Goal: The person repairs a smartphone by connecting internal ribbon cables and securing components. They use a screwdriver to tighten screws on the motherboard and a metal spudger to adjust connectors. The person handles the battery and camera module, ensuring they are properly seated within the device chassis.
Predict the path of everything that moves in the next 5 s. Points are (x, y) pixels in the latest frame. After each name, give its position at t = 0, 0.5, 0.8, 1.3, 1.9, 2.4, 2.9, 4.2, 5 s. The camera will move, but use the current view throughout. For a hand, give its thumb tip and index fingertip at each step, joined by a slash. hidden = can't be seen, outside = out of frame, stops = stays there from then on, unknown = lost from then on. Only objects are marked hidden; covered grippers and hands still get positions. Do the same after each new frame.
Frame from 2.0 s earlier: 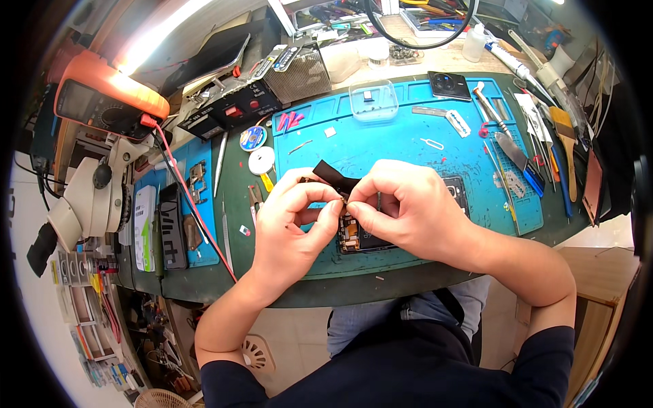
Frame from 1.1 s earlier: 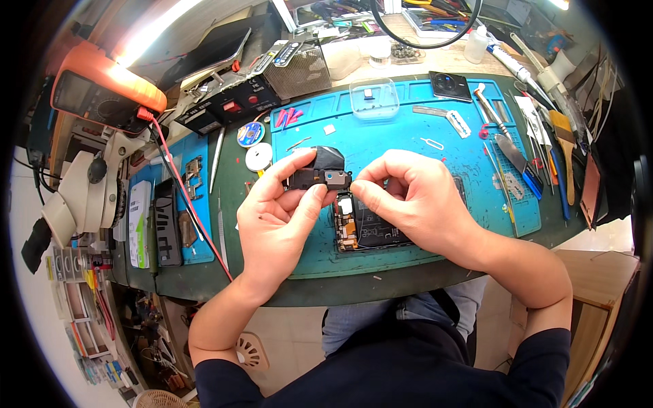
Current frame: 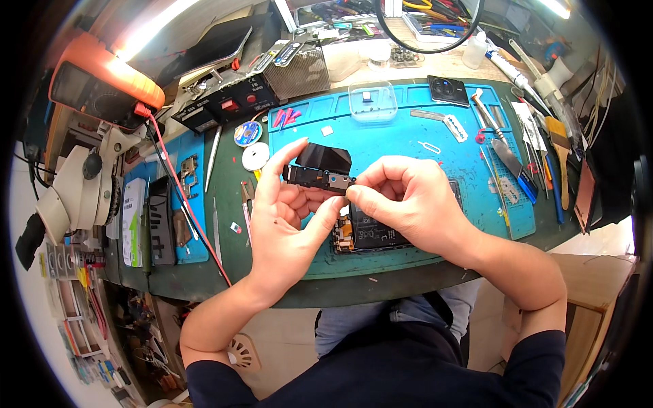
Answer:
black phone speaker module with film flap: (320, 170) (318, 172) (319, 173) (318, 174) (314, 173) (319, 174) (345, 195) (377, 209) (365, 218)
left hand: (337, 202)/(298, 138) (339, 203)/(302, 140) (340, 204)/(305, 141) (340, 203)/(305, 149) (337, 203)/(302, 147) (336, 200)/(306, 146) (330, 201)/(334, 159) (340, 205)/(326, 149) (323, 210)/(310, 159)
right hand: (350, 194)/(353, 196) (352, 199)/(354, 196) (354, 203)/(356, 196) (352, 199)/(350, 195) (351, 198)/(350, 196) (363, 180)/(347, 146) (352, 199)/(323, 153) (390, 207)/(374, 204) (375, 216)/(359, 208)

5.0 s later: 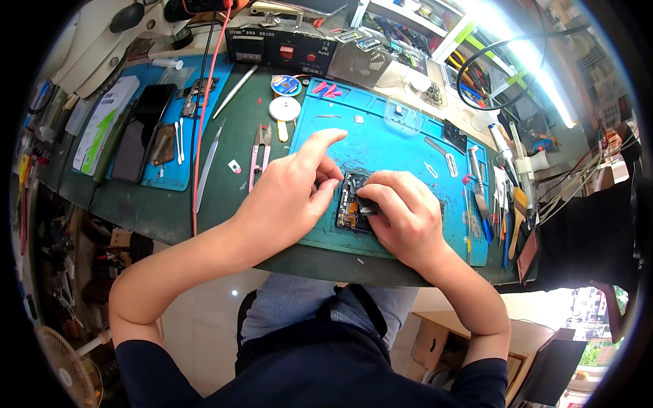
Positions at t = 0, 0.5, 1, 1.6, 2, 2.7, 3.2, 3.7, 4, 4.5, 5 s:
black phone speaker module with film flap: (366, 204) (358, 205) (363, 199) (371, 198) (407, 198) (378, 175) (347, 138) (363, 156) (355, 142) (357, 146) (336, 141)
left hand: (330, 184)/(343, 133) (335, 193)/(351, 140) (336, 191)/(347, 145) (333, 187)/(350, 153) (334, 185)/(351, 167) (344, 180)/(359, 159) (321, 146)/(331, 141) (342, 191)/(347, 175) (337, 178)/(343, 167) (335, 163)/(333, 146) (342, 152)/(332, 124)
right hand: (372, 206)/(368, 193) (367, 222)/(362, 195) (377, 225)/(370, 200) (385, 218)/(382, 197) (390, 193)/(395, 181) (382, 176)/(390, 159) (348, 186)/(359, 185) (361, 193)/(368, 191) (359, 190)/(366, 186) (357, 185)/(359, 182) (363, 178)/(366, 176)

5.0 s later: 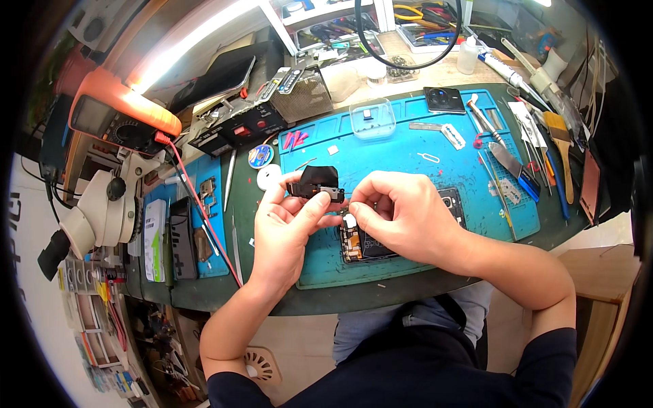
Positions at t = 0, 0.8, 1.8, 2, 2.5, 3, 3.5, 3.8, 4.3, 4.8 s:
black phone speaker module with film flap: (317, 186) (318, 192) (325, 203) (325, 200) (326, 204) (325, 203) (320, 189) (321, 189) (321, 191) (316, 223)
left hand: (323, 195)/(310, 170) (328, 209)/(320, 189) (336, 219)/(338, 210) (338, 218)/(340, 206) (335, 217)/(334, 209) (334, 217)/(333, 207) (318, 200)/(299, 166) (319, 202)/(293, 164) (320, 202)/(294, 164) (287, 182)/(325, 190)
right hand: (353, 209)/(357, 204) (356, 207)/(363, 204) (349, 221)/(353, 213) (348, 217)/(353, 211) (347, 219)/(353, 212) (351, 213)/(349, 207) (354, 206)/(358, 200) (357, 207)/(363, 203) (356, 207)/(361, 200) (353, 226)/(356, 216)

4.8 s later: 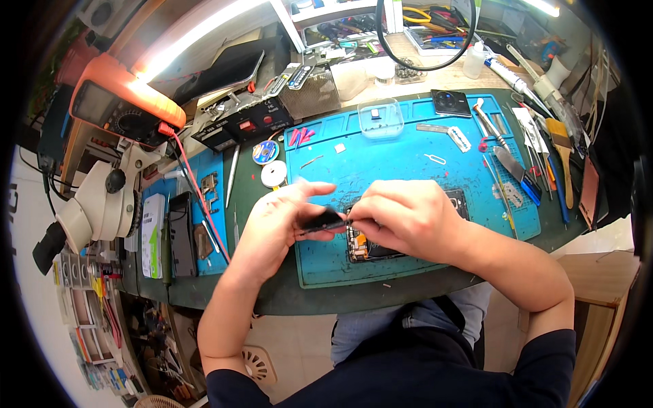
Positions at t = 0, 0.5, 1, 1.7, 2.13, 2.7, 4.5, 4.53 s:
black phone speaker module with film flap: (322, 221) (322, 264) (343, 250) (340, 233) (340, 235) (342, 232) stops
left hand: (294, 180)/(330, 188) (340, 247)/(352, 214) (336, 242)/(339, 192) (330, 236)/(327, 195) (330, 237)/(330, 216) (332, 237)/(327, 213) (329, 224)/(301, 175) (328, 223)/(301, 175)
right hand: (360, 225)/(363, 215) (364, 244)/(348, 232) (359, 235)/(355, 227) (354, 240)/(352, 229) (356, 238)/(354, 227) (357, 233)/(357, 228) (356, 216)/(351, 208) (357, 216)/(351, 208)

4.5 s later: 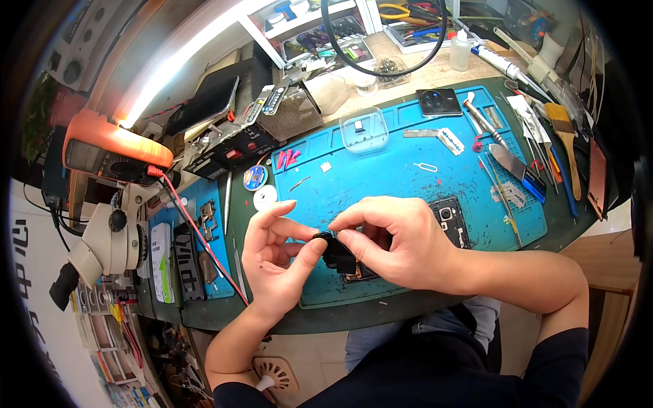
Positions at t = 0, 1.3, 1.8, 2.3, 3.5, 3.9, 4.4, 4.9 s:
black phone speaker module with film flap: (337, 253) (339, 257) (337, 255) (344, 251) (353, 243) (343, 237) (329, 222) (352, 239)
left hand: (320, 245)/(288, 201) (329, 249)/(300, 203) (332, 248)/(304, 204) (332, 238)/(305, 195) (339, 218)/(332, 191) (324, 220)/(315, 193) (318, 213)/(309, 185) (340, 220)/(332, 197)
right hand: (345, 237)/(339, 230) (348, 240)/(349, 235) (353, 242)/(355, 240) (359, 229)/(354, 214) (375, 242)/(371, 208) (358, 231)/(352, 203) (350, 267)/(344, 252) (374, 268)/(356, 256)

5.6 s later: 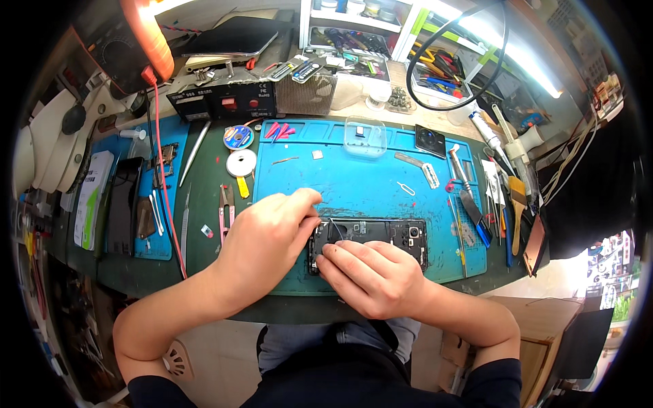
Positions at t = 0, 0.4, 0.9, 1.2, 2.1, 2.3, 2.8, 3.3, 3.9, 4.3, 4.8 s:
left hand: (309, 222)/(313, 202) (302, 227)/(311, 209) (302, 241)/(319, 219) (294, 252)/(314, 226) (293, 261)/(313, 232) (292, 262)/(313, 232) (289, 259)/(314, 231) (289, 260)/(309, 233) (311, 287)/(311, 237) (318, 287)/(313, 236) (320, 286)/(315, 234)

